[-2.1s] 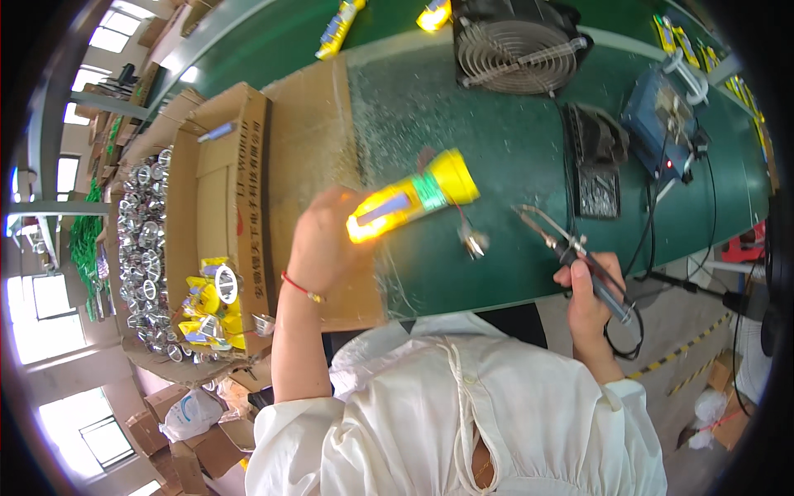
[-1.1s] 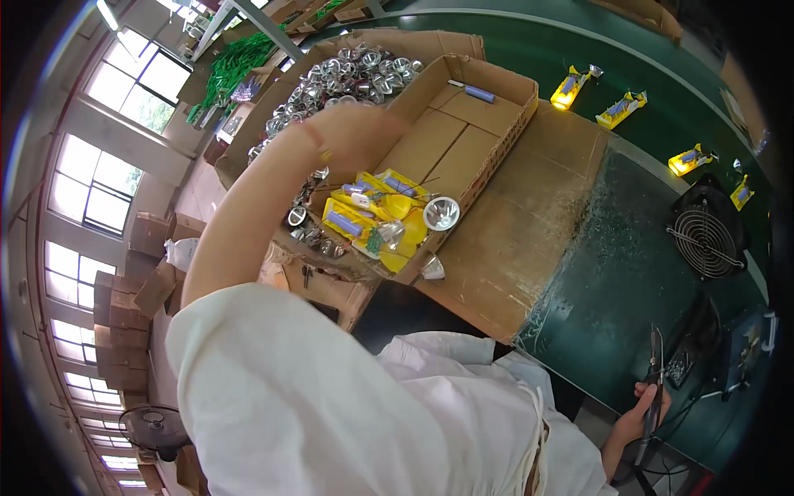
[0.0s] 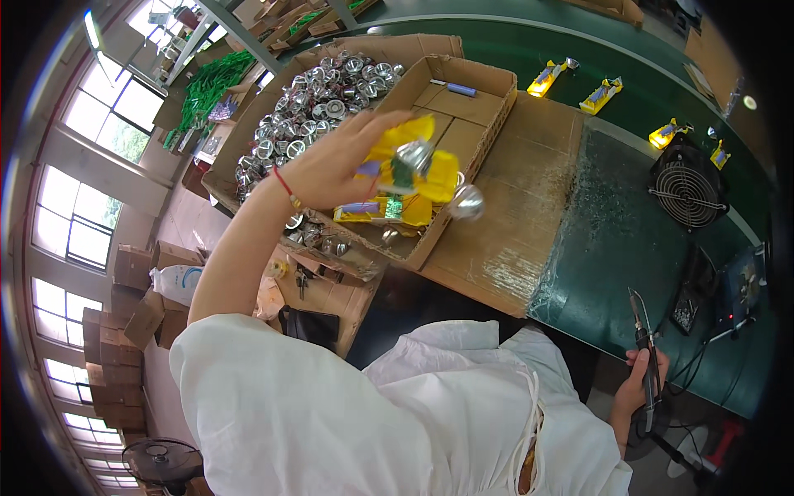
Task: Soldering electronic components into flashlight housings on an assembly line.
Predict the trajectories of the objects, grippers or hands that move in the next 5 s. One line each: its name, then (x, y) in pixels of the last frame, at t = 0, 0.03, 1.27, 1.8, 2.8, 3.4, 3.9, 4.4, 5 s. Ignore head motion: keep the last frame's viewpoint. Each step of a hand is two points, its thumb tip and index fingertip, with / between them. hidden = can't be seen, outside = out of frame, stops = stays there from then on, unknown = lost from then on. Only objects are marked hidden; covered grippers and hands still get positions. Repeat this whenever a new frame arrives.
soldering iron with solder feeder: (646, 351) (648, 350) (665, 340) (638, 303) (635, 310) (634, 311) (643, 324) (642, 333) (640, 322)
yellow flashlight housing with reflector: (397, 143) (412, 134) (596, 224) (587, 239) (586, 238) (586, 238) (585, 238) (585, 237) (592, 239)
yellow flashlight housing with reflector: (409, 175) (424, 163) (586, 278) stops
left hand: (367, 174)/(407, 112) (386, 167)/(429, 104) (570, 241)/(589, 215) (579, 260)/(591, 254) (585, 247)/(586, 241) (586, 247)/(586, 242) (586, 245)/(584, 242) (522, 247)/(541, 246) (589, 244)/(594, 237)
right hand: (646, 349)/(647, 344) (648, 349)/(649, 344) (664, 341)/(668, 337) (633, 308)/(641, 288) (626, 307)/(633, 305) (628, 311)/(634, 309) (644, 324)/(646, 324) (641, 331)/(644, 328) (638, 319)/(642, 318)

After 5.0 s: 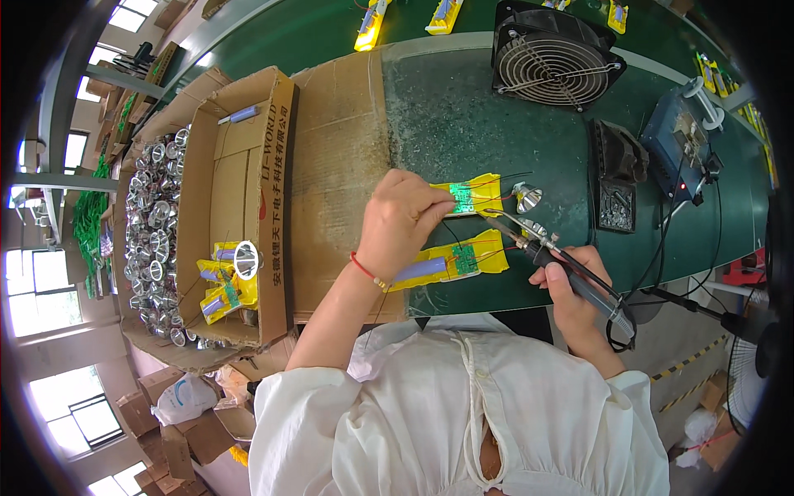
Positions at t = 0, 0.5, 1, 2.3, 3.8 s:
soldering iron with solder feeder: (555, 263) (546, 257) (544, 256) (595, 259) (599, 262)
yellow flashlight housing with reflector: (444, 198) (441, 205) (440, 205) (323, 39) (360, 32)
yellow flashlight housing with reflector: (447, 262) (447, 262) (447, 262) (447, 262) (456, 236)
left hand: (444, 206)/(446, 196) (447, 221)/(446, 216) (447, 219)/(445, 216) (333, 53)/(322, 43) (486, 251)/(477, 248)
right hand: (550, 263)/(557, 255) (542, 254)/(546, 247) (540, 253)/(544, 246) (590, 252)/(592, 250) (599, 264)/(596, 254)

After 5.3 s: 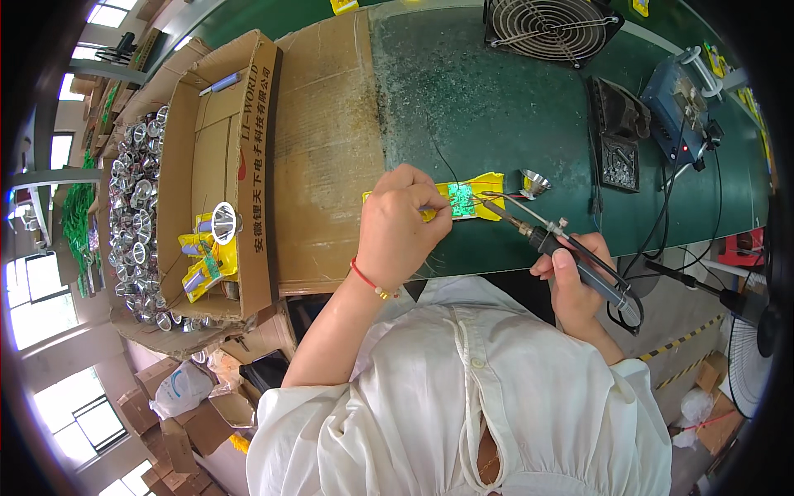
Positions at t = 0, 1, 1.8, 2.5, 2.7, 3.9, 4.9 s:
soldering iron with solder feeder: (558, 249) (652, 258) (557, 254) (548, 251) (553, 249) (587, 239) (579, 197)
yellow flashlight housing with reflector: (440, 201) (432, 202) (440, 198) (438, 204) (438, 203) (441, 201) (324, 9)
left hand: (440, 206)/(440, 200) (422, 270)/(419, 259) (445, 212)/(443, 207) (444, 217)/(446, 210) (445, 215)/(447, 208) (426, 215)/(438, 183) (308, 7)/outside
right hand: (557, 249)/(561, 241) (649, 249)/(652, 245) (551, 255)/(556, 247) (546, 250)/(549, 243) (551, 249)/(555, 241) (587, 234)/(589, 231) (573, 192)/(572, 192)

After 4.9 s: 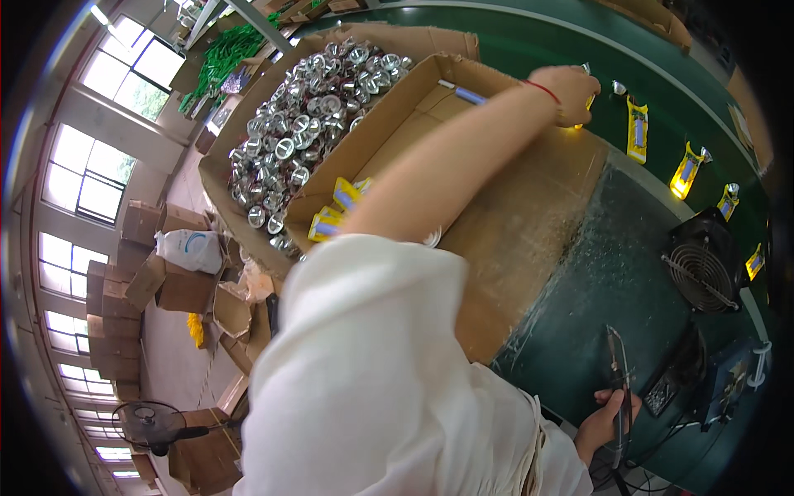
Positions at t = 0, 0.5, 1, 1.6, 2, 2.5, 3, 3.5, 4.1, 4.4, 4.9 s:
soldering iron with solder feeder: (622, 394) (622, 394) (616, 412) (627, 435) (628, 432) (623, 416) (608, 373) (600, 385) (598, 383) (608, 391) (603, 409)
yellow flashlight housing with reflector: hidden (380, 217) (383, 199) (569, 296) (568, 297) (572, 295) (572, 297) (569, 295) (567, 296) (571, 296) (574, 296)
yellow flashlight housing with reflector: hidden (383, 233) (378, 212) (581, 321) (528, 355) (535, 357) stops
left hand: (583, 114)/(592, 90) (355, 228)/(393, 189) (357, 197)/(382, 177) (562, 305)/(593, 290) (521, 378)/(571, 337) (583, 285)/(579, 277) (574, 301)/(577, 296) (570, 300)/(572, 296) (566, 296)/(569, 296) stops
right hand: (622, 389)/(621, 387) (623, 390)/(622, 387) (617, 408)/(617, 403) (628, 438)/(630, 433) (632, 430)/(632, 426) (626, 414)/(629, 408) (601, 368)/(625, 348) (594, 378)/(603, 375) (596, 373)/(600, 374) (608, 383)/(611, 382) (601, 391)/(603, 389)

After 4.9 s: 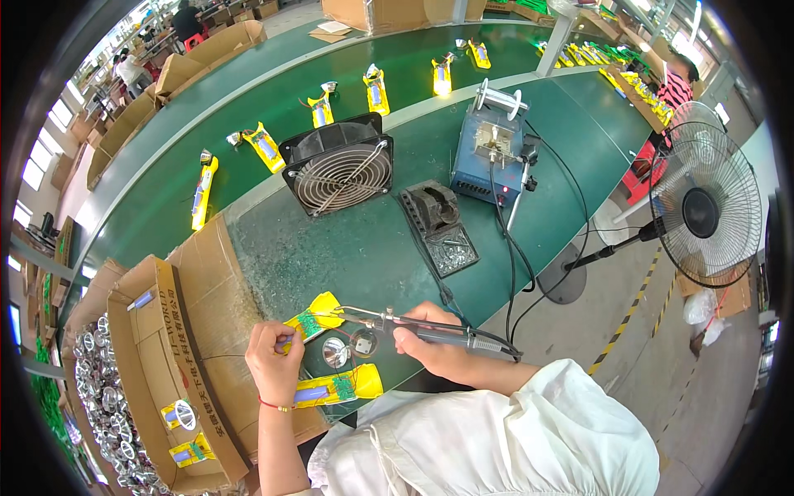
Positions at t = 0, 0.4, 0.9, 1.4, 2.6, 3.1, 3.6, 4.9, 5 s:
soldering iron with solder feeder: (422, 330) (413, 336) (401, 330) (393, 329) (422, 309) (434, 290) (438, 295) (412, 353) (408, 354)
yellow flashlight housing with reflector: (301, 325) (288, 338) (296, 329) (296, 331) (290, 335) (177, 206) (182, 229) stops
yellow flashlight housing with reflector: (330, 388) (330, 388) (330, 388) (330, 388) (330, 388) (330, 388) (330, 388) (310, 357) (311, 357)
left hand: (296, 334)/(289, 334) (234, 358)/(229, 348) (288, 338)/(287, 334) (303, 338)/(301, 336) (289, 353)/(286, 335) (185, 237)/(172, 237) (232, 266)/(209, 234) (321, 358)/(318, 354) (321, 358)/(317, 354)
right hand: (397, 331)/(400, 325) (389, 337)/(393, 331) (393, 333)/(399, 324) (384, 329)/(389, 322) (417, 303)/(420, 298) (427, 283)/(430, 281) (429, 289)/(432, 287) (407, 354)/(411, 347) (404, 355)/(408, 347)

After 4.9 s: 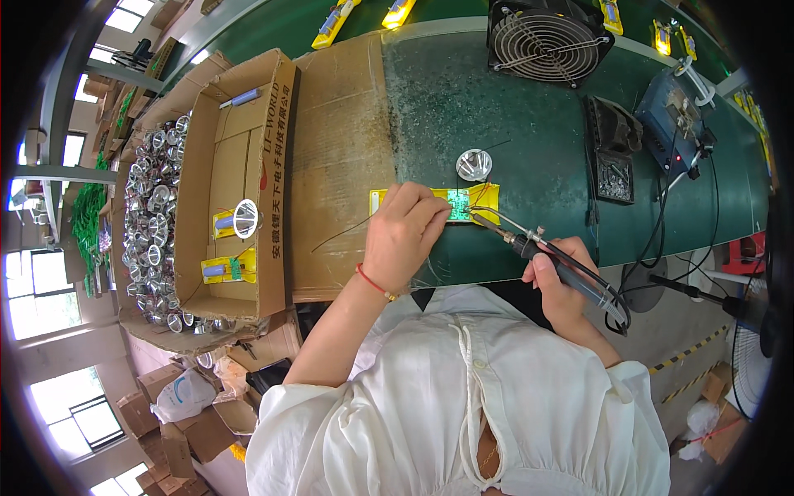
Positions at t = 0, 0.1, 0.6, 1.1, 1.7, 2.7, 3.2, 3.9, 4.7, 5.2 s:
soldering iron with solder feeder: (541, 255) (537, 253) (531, 251) (554, 252) (554, 253) (536, 253) (550, 253) (585, 225) (574, 221) (574, 207)
yellow flashlight housing with reflector: (437, 205) (437, 205) (436, 205) (436, 205) (435, 205) (436, 206) (436, 207) (437, 180) (322, 23) (306, 27)
left hand: (443, 212)/(443, 206) (444, 213)/(443, 205) (444, 214)/(443, 207) (443, 211)/(442, 204) (385, 225)/(387, 207) (446, 216)/(447, 210) (446, 216)/(446, 211) (394, 201)/(399, 165) (326, 6)/outside (232, 272)/(243, 209)
right hand: (537, 253)/(542, 248) (533, 252)/(539, 247) (527, 246)/(532, 244) (551, 248)/(555, 243) (549, 253)/(553, 249) (532, 249)/(537, 246) (547, 248)/(551, 246) (583, 220)/(585, 219) (564, 216)/(569, 213) (568, 203)/(568, 201)

